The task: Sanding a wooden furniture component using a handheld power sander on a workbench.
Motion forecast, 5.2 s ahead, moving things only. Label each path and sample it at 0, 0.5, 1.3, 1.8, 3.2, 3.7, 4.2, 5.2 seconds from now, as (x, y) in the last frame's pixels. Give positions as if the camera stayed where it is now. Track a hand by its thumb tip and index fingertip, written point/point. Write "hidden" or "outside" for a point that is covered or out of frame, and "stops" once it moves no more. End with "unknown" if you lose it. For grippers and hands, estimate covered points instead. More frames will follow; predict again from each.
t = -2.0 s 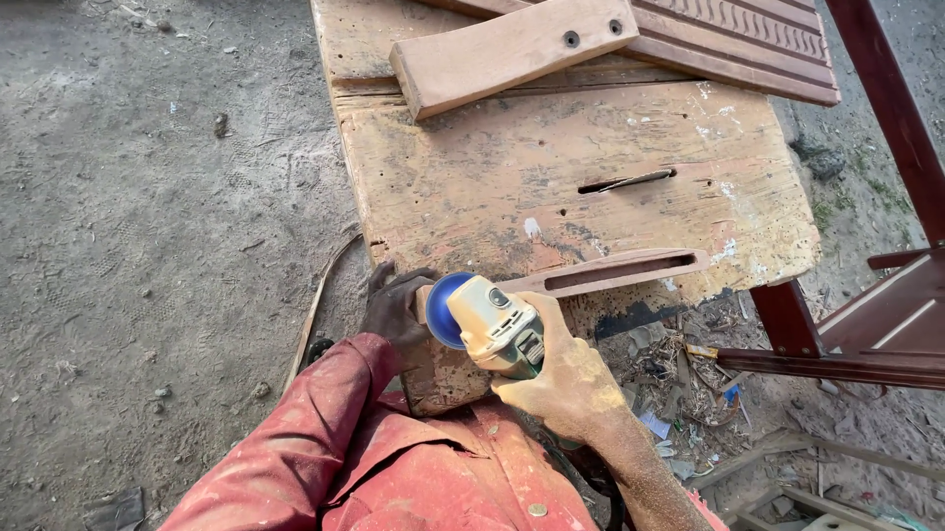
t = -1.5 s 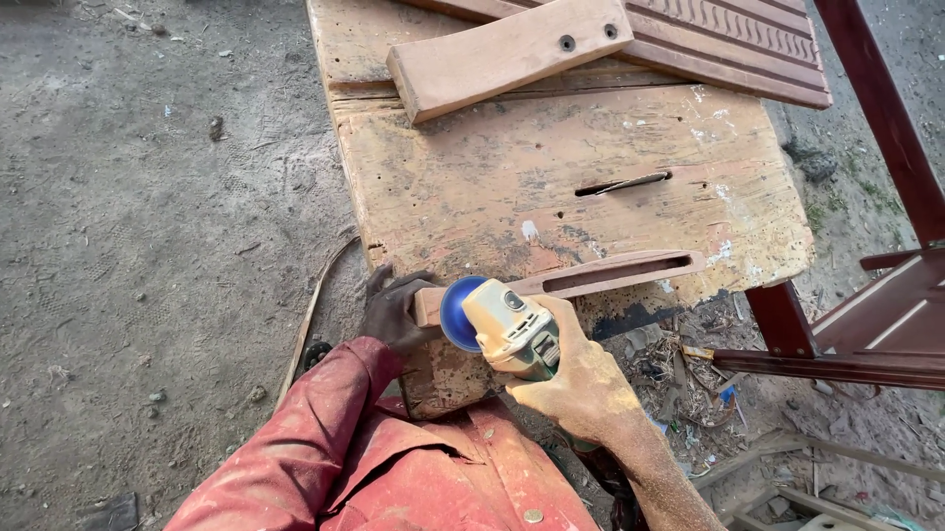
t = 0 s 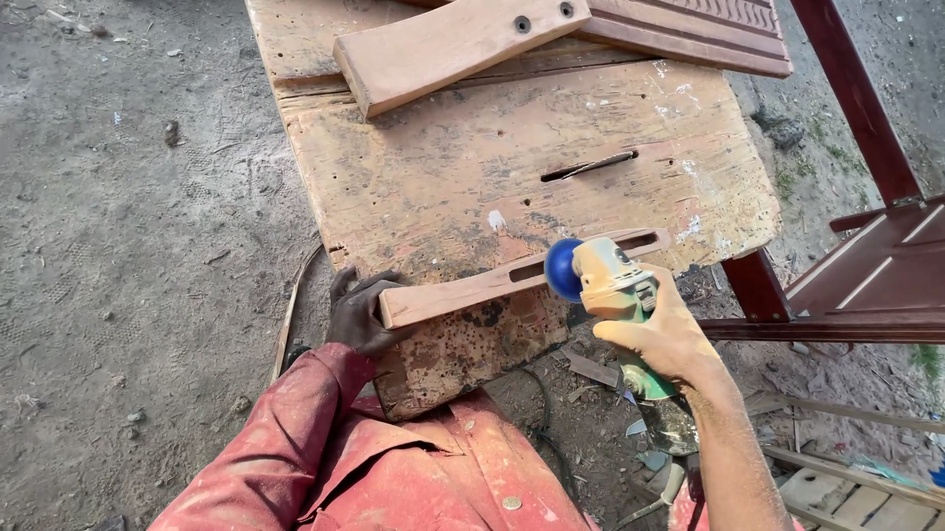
green and cream power sander with blue disc: (625, 305) (480, 341) (470, 335) (495, 327) (513, 322) (658, 298) (583, 298) (690, 275)
right hand: (605, 327)/(637, 274) (460, 384)/(479, 300) (473, 385)/(470, 298) (492, 375)/(495, 288) (504, 367)/(523, 288) (637, 320)/(668, 264) (584, 340)/(585, 265) (677, 297)/(705, 232)

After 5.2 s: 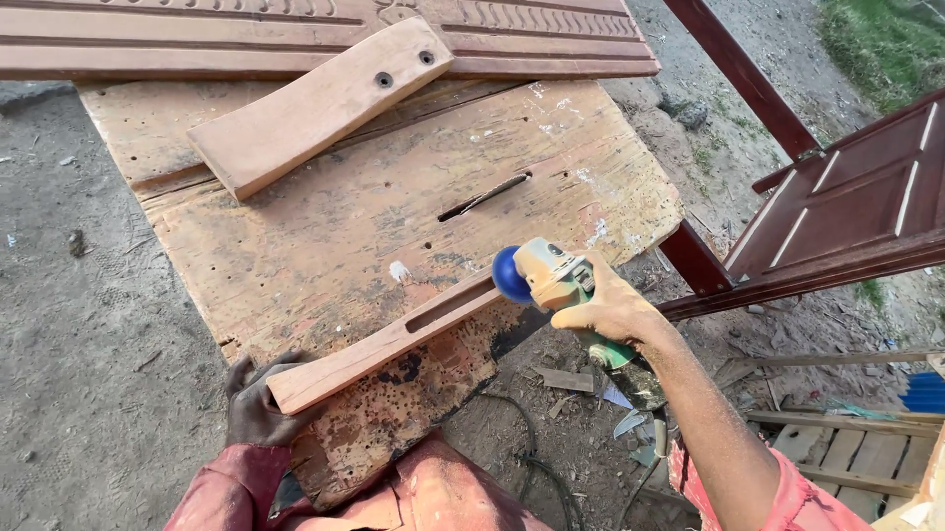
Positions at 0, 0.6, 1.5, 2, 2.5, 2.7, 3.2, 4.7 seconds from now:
green and cream power sander with blue disc: (573, 296) (605, 282) (483, 353) (420, 438) (377, 482) (403, 463) (515, 381) (591, 427)
curved wooden furniture piece with long slots: (422, 322) (424, 315) (428, 321) (433, 341) (433, 350) (438, 346) (441, 353) (412, 313)
left hand: (328, 407)/(313, 372) (330, 408)/(315, 364) (340, 399)/(318, 374) (330, 411)/(319, 384) (323, 414)/(315, 386) (326, 414)/(319, 384) (333, 420)/(324, 382) (271, 354)/(292, 348)
right hand: (559, 324)/(583, 250) (587, 306)/(627, 232) (465, 393)/(480, 317) (408, 497)/(421, 391) outside/(380, 429) (400, 525)/(404, 412) (495, 430)/(523, 343) (559, 447)/(595, 384)

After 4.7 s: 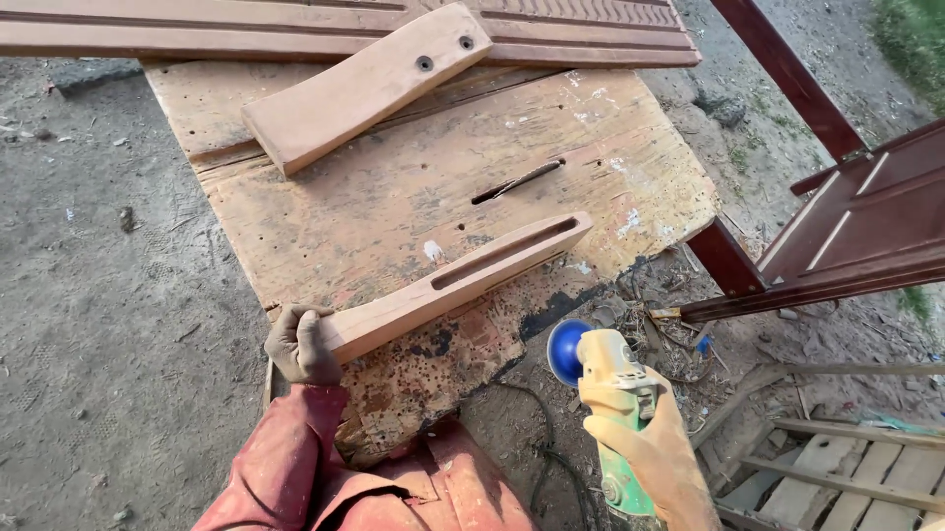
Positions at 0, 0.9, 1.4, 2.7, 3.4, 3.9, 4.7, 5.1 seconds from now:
green and cream power sander with blue disc: (617, 401) (559, 336) (529, 325) (542, 355) (695, 415) (460, 426) (597, 396) (459, 409)
curved wooden furniture piece with long slots: (443, 286) (388, 338) (384, 340) (386, 338) (399, 361) (400, 371) stops
left hand: (310, 317)/(328, 313) (237, 358)/(250, 353) (235, 358)/(253, 352) (235, 349)/(257, 349) (263, 391)/(261, 371) (250, 402)/(261, 395) (250, 403)/(261, 395) (243, 391)/(254, 389)
right hand: (584, 417)/(622, 362) (545, 377)/(564, 296) (519, 366)/(535, 289) (523, 398)/(544, 320) (651, 414)/(692, 376) (454, 470)/(464, 375) (572, 421)/(610, 366) (460, 448)/(468, 364)

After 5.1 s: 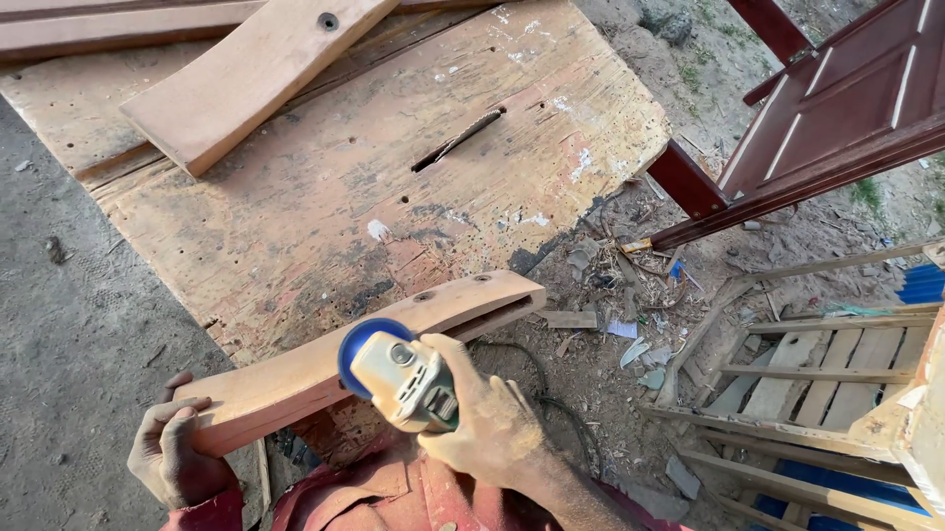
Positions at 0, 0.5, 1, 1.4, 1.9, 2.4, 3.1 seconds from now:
green and cream power sander with blue disc: (418, 392) (660, 368) (586, 379) (410, 399) (474, 338) (510, 330) (585, 291)
curved wooden furniture piece with long slots: (359, 358) (352, 343) (386, 316) (354, 362) (363, 368) (365, 364) (370, 349)
left hand: (189, 416)/(203, 411) (161, 387)/(197, 376) (173, 387)/(239, 357) (124, 436)/(219, 408) (138, 444)/(218, 410) (134, 456)/(183, 419) (250, 459)/(249, 487)
right hand: (424, 433)/(422, 344) (628, 379)/(663, 341) (552, 414)/(594, 344) (404, 457)/(410, 345) (456, 388)/(471, 300) (495, 379)/(510, 290) (548, 325)/(585, 259)

